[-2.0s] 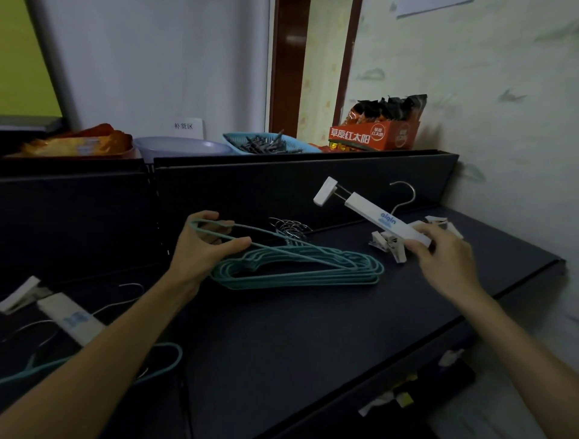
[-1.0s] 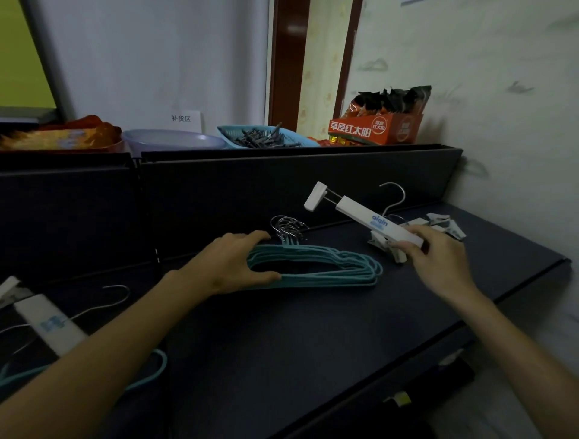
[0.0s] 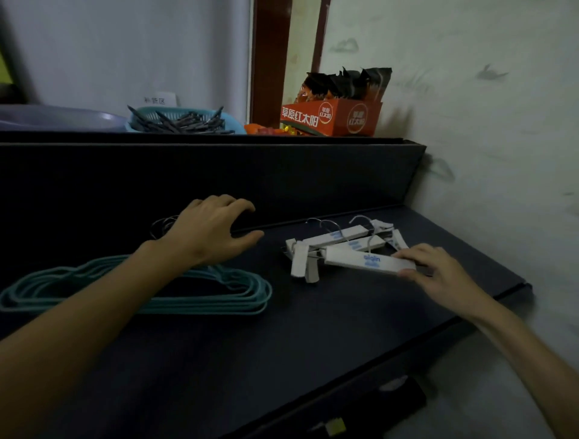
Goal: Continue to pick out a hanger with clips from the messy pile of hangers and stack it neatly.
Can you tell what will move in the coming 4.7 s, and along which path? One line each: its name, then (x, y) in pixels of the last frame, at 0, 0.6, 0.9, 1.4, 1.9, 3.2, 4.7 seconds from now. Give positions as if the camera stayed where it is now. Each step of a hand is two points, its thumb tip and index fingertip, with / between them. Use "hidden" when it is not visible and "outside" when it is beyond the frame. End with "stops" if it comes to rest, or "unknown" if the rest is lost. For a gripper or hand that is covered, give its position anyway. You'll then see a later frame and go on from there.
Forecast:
left hand: (262, 232)/(254, 203) (284, 240)/(267, 218) (264, 259)/(240, 233) outside unknown
right hand: (398, 272)/(389, 259) (389, 260)/(378, 243) (366, 247)/(358, 223) (188, 307)/(186, 243) unknown

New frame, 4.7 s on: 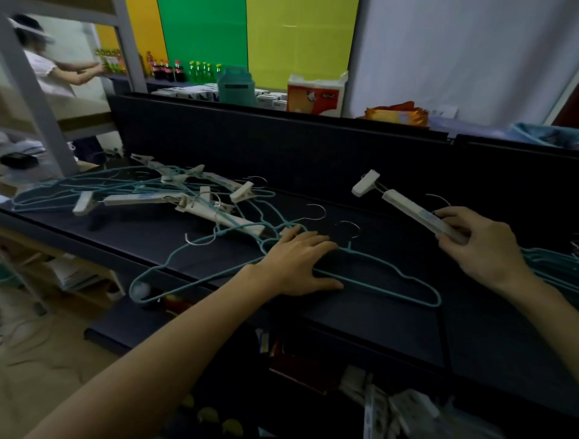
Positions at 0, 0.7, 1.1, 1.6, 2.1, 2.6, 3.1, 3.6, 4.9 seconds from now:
white clip hanger: (423, 215) (578, 231) outside outside outside outside outside outside outside
teal wire hanger: (348, 270) (376, 236) (473, 276) outside outside outside outside outside outside
left hand: (342, 283)/(338, 240) (382, 261)/(374, 203) (482, 308)/(463, 238) outside outside outside outside outside outside
right hand: (436, 239)/(436, 213) outside outside outside outside outside outside outside outside

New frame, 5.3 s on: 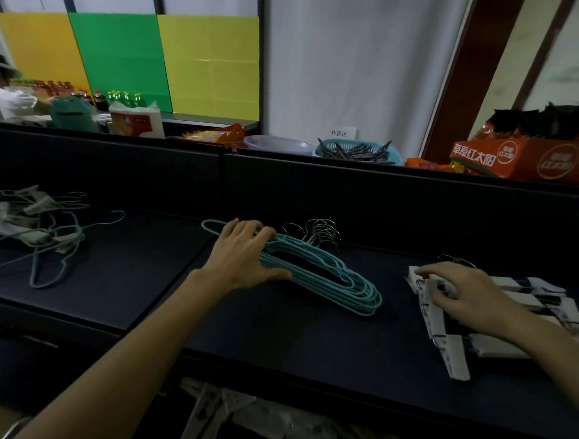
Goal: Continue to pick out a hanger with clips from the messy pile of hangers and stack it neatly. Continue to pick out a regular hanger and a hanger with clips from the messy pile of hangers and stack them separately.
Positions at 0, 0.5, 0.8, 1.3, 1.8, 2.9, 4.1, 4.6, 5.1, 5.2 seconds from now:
teal wire hanger: (282, 252) (282, 251) (292, 248) (303, 261) (313, 260) stops
teal wire hanger: (36, 246) (36, 246) (36, 246) (36, 246) (36, 246) outside outside outside outside outside
white clip hanger: (23, 234) (23, 234) (23, 234) (23, 234) (23, 234) (23, 234) (32, 234) (52, 236) (47, 228) (43, 222)
left hand: (292, 276)/(273, 234) (281, 269)/(280, 228) (279, 265)/(286, 222) (281, 267)/(279, 220) (115, 346)/(103, 305) outside outside outside/(2, 226) outside outside
right hand: (428, 288)/(412, 269) (401, 288)/(389, 268) (397, 284)/(387, 264) (367, 254)/(374, 223) (191, 309)/(201, 266) outside outside outside outside outside

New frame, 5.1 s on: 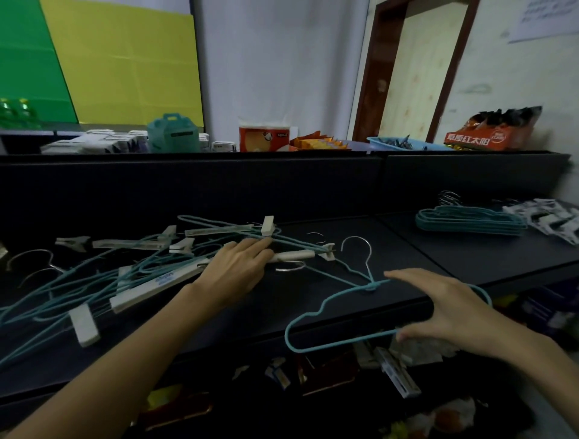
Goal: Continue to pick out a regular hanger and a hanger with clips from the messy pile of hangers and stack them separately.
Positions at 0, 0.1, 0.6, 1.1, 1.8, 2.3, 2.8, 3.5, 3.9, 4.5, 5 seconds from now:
teal wire hanger: (380, 313) (380, 310) (395, 304) (380, 304) (341, 274) (302, 259) (292, 270) (267, 283) (304, 275) (489, 233) outside
white clip hanger: (276, 257) (278, 250) (280, 260) (259, 260) (246, 274) (245, 280) (237, 289) (209, 325) (232, 316) (351, 256) (431, 247)
left hand: (255, 271)/(265, 258) (259, 261)/(267, 249) (263, 270)/(273, 258) (240, 281)/(246, 264) (229, 289)/(235, 276) (229, 297)/(237, 281) (223, 309)/(230, 296) (190, 341)/(193, 329) (211, 328)/(215, 320) (348, 257)/(350, 246) (457, 245)/(444, 239)
right hand: (394, 345)/(379, 272) (395, 341)/(379, 269) (407, 335)/(395, 263) (391, 333)/(379, 266) (345, 301)/(344, 244) (298, 275)/(302, 264) (287, 281)/(287, 265) (265, 301)/(283, 260) (298, 291)/(317, 250) (475, 254)/(506, 221) outside

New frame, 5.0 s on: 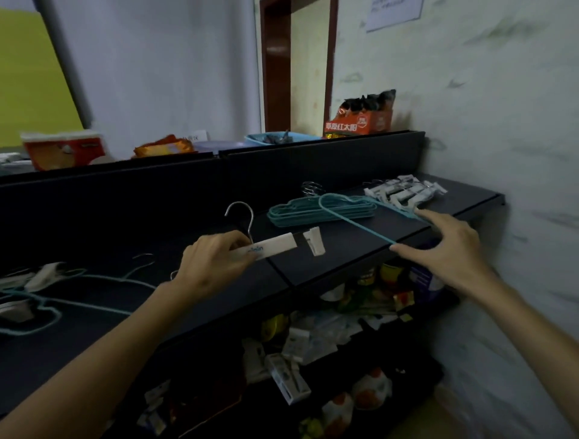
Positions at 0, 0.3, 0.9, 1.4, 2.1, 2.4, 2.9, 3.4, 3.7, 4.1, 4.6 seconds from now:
teal wire hanger: (389, 224) (417, 223) (382, 180) (358, 146) (350, 167) (340, 175) (339, 194) (342, 206) (349, 195) (334, 200) (336, 190)
white clip hanger: (253, 251) (297, 250) (273, 187) (258, 179) (296, 178) (291, 184) (294, 190) (296, 190) (294, 188) (289, 188) (275, 186)
left hand: (257, 248)/(251, 243) (308, 260)/(290, 245) (274, 193)/(266, 182) (263, 182)/(253, 174) (303, 178)/(294, 183) (298, 186)/(289, 189) (301, 192)/(292, 196) (302, 191)/(295, 196) (301, 188)/(294, 194) (296, 189)/(288, 195) (283, 187)/(273, 190)
right hand: (391, 247)/(414, 212) (425, 246)/(440, 218) (385, 201)/(393, 166) (346, 154)/(349, 146) (341, 173)/(336, 165) (340, 180)/(342, 164) (346, 188)/(347, 173) (375, 208)/(362, 190) (373, 160)/(367, 172) (359, 198)/(356, 181) (366, 195)/(353, 174)

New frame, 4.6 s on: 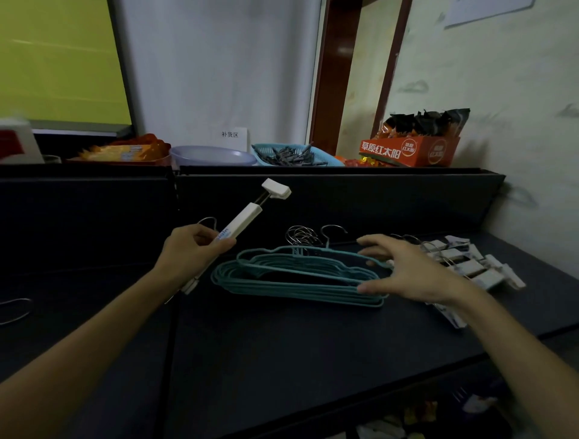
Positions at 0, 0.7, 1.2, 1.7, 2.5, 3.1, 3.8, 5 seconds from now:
teal wire hanger: (315, 262) (293, 270) (297, 274) stops
white clip hanger: (224, 235) (226, 246) (291, 231) (465, 249) (496, 231) (509, 263) (504, 295) (501, 294)
left hand: (234, 239)/(223, 239) (234, 251)/(222, 250) (294, 242)/(285, 222) (471, 258)/(451, 241) (500, 241)/(487, 230) (515, 270)/(488, 252) (501, 299)/(481, 280) (493, 313)/(476, 288)
right hand: (356, 291)/(352, 240) (328, 291)/(325, 247) (389, 256)/(391, 236) (555, 292)/(559, 276) (533, 266)/(529, 244) (537, 221)/(534, 209) (532, 242)/(523, 227) (534, 255)/(521, 241)

